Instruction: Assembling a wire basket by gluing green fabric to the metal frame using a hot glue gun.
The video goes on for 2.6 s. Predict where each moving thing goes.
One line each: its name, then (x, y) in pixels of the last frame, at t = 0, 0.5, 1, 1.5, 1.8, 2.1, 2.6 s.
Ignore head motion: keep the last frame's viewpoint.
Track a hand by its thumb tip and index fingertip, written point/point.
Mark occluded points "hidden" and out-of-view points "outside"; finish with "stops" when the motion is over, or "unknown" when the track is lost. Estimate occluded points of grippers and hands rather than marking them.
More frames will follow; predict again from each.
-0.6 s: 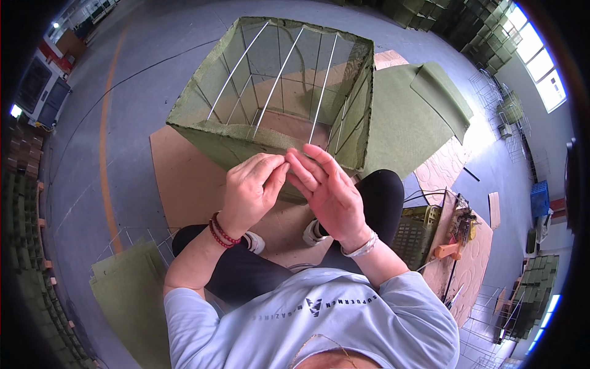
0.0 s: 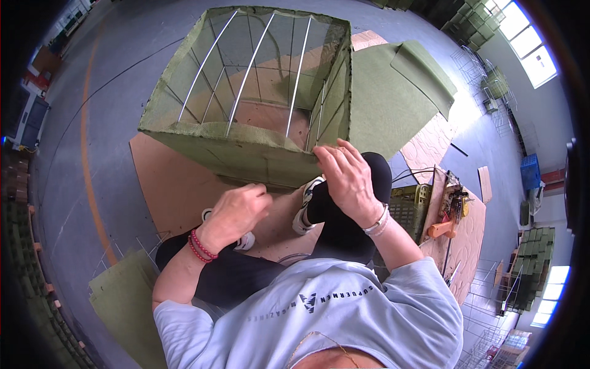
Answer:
green fabric-covered wire basket: (254, 95) (259, 117) (246, 104) (260, 79) (256, 82) (247, 82) (220, 116)
left hand: (271, 211)/(263, 206) (244, 215)/(236, 211) (241, 185)/(243, 190) (244, 168)/(257, 173) (213, 162)/(218, 161) (135, 99)/(147, 90) (154, 177)/(150, 161)
right hand: (323, 162)/(321, 146) (324, 161)/(337, 159) (306, 68)/(320, 70) (316, 47)/(331, 56) (307, 77)/(331, 82) (293, 150)/(317, 146) (311, 129)/(322, 119)

